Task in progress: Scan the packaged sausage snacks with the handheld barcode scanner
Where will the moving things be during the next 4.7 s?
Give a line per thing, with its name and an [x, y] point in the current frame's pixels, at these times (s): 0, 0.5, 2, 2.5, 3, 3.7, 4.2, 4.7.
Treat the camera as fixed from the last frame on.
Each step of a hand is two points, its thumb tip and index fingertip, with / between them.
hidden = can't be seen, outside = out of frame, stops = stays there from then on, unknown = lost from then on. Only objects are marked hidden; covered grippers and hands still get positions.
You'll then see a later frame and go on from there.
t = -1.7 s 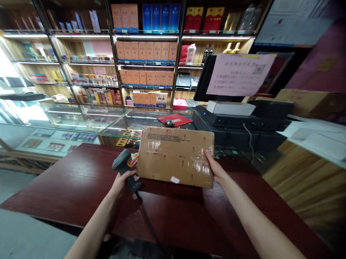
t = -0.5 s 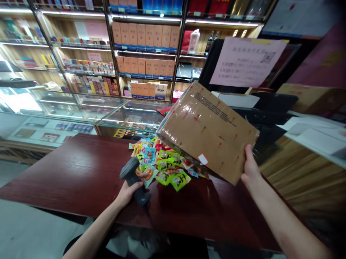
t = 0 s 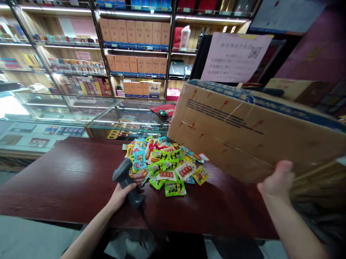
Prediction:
shallow cardboard box: [246, 133] [286, 210] [64, 181] [96, 166] [101, 161] [99, 171] stops
handheld barcode scanner: [126, 178] [124, 179] outside [53, 236] [67, 200] [42, 234] [166, 218] [204, 198]
small blue sausage packet: [139, 160] [139, 160] [139, 160] [139, 160] [139, 160] [139, 160] [139, 160] [147, 171]
left hand: [137, 183]/[140, 175] [136, 184]/[137, 176] outside unknown
right hand: [282, 160]/[275, 150] [307, 258]/[334, 250] [63, 219]/[79, 197] [69, 208]/[79, 195] [128, 150]/[133, 154] [146, 147]/[141, 140] [153, 255]/[157, 214] [194, 209]/[190, 206]

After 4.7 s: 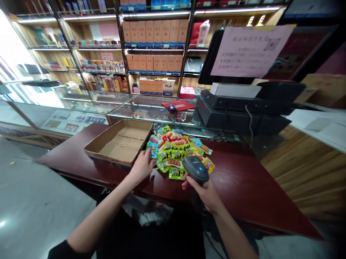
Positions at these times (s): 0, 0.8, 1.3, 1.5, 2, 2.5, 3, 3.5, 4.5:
handheld barcode scanner: [196, 171] [170, 148] [158, 144] [155, 143] [142, 149] [136, 141] [130, 161] [109, 168] [160, 162]
small blue sausage packet: [152, 150] [154, 157] [148, 148] [143, 146] [129, 152] [128, 147] [113, 142] [89, 149] [139, 140]
left hand: [154, 159]/[152, 149] [155, 154]/[159, 152] [147, 145]/[151, 143] [141, 144]/[145, 142] [125, 148]/[132, 151] [123, 142]/[127, 140] [110, 139]/[109, 139] [82, 146]/[83, 146] [139, 136]/[140, 135]
right hand: [186, 177]/[185, 178] [164, 154]/[167, 148] [156, 155]/[159, 141] [152, 150]/[156, 138] [125, 88]/[107, 78] [135, 157]/[135, 145] [123, 172]/[124, 169] [103, 180]/[103, 175] [151, 170]/[155, 173]

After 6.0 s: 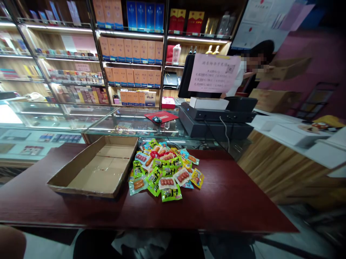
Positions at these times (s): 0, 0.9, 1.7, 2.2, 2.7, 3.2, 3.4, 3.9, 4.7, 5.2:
handheld barcode scanner: hidden hidden [171, 192] [153, 201] [125, 202] [92, 203] [94, 202] [94, 201] [164, 154] [174, 146]
small blue sausage packet: hidden hidden [144, 161] [140, 165] [103, 167] [75, 172] [76, 172] [77, 171] [97, 166] [107, 164]
red curved sausage packet: hidden hidden hidden hidden hidden hidden hidden hidden [149, 154] [155, 148]

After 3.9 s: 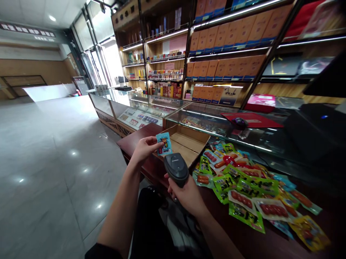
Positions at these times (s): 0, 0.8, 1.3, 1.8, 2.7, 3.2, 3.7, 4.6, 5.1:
handheld barcode scanner: [177, 170] [261, 167] [278, 163] [248, 164] [247, 152] [222, 162] [225, 161] [221, 158] [244, 161]
small blue sausage packet: [164, 144] [174, 146] [179, 147] stops
red curved sausage packet: hidden [235, 157] [236, 154] [225, 140] [221, 137] [225, 140] [226, 139] [176, 135] [192, 154]
left hand: [167, 144]/[164, 142] [213, 147]/[212, 144] [231, 163]/[230, 160] [215, 138]/[207, 137] [213, 137]/[207, 137] [214, 139]/[210, 139] [216, 138]/[211, 138] [170, 129]/[168, 129] [195, 139]/[192, 140]
right hand: [167, 178]/[167, 176] [246, 167]/[241, 166] [262, 164]/[257, 165] [239, 167]/[236, 168] [235, 154]/[235, 151] [214, 168]/[217, 171] [216, 166]/[219, 167] [211, 160]/[211, 163] [232, 161]/[230, 163]

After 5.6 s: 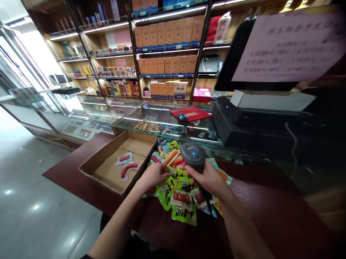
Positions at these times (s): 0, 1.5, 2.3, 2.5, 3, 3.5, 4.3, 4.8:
handheld barcode scanner: [193, 159] [175, 165] [175, 166] [176, 166] [180, 163] [192, 155] [205, 152] [193, 157]
green sausage packet: [176, 173] [158, 146] [156, 146] [142, 144] [108, 171] stops
long yellow snack packet: hidden hidden hidden hidden hidden [170, 161] [177, 156] [166, 152]
left hand: [169, 175]/[169, 176] [156, 150]/[153, 148] [153, 149]/[150, 147] [141, 147]/[138, 145] [106, 153]/[103, 150] [157, 154]/[154, 152] [173, 163]/[172, 161] [167, 153]/[165, 148]
right hand: [184, 167]/[185, 166] [169, 174]/[174, 179] [168, 175]/[173, 179] [166, 175]/[173, 179] [170, 169]/[175, 175] [183, 163]/[187, 168] [195, 159]/[199, 165] [185, 168]/[189, 171]

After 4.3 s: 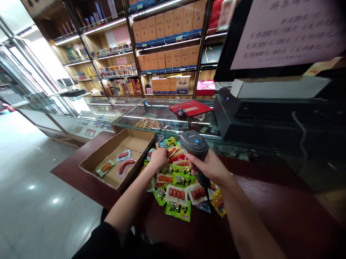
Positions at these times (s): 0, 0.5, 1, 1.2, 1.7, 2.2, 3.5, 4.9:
handheld barcode scanner: [195, 147] [183, 153] [168, 164] [167, 164] [166, 163] [167, 163] [192, 149] [198, 148]
long yellow snack packet: [172, 152] [157, 148] [142, 131] [143, 134] [143, 133] [140, 133] [103, 176] [103, 176]
left hand: [169, 160]/[169, 157] [159, 149]/[158, 144] [144, 132]/[145, 127] [145, 135]/[145, 130] [145, 135]/[146, 130] [141, 134]/[142, 129] [159, 154]/[159, 148] [168, 169]/[169, 165]
right hand: [184, 155]/[190, 161] [174, 164]/[179, 167] [161, 176]/[165, 176] [160, 177]/[166, 178] [160, 177]/[166, 179] [159, 175]/[166, 175] [181, 158]/[186, 163] [187, 156]/[192, 161]

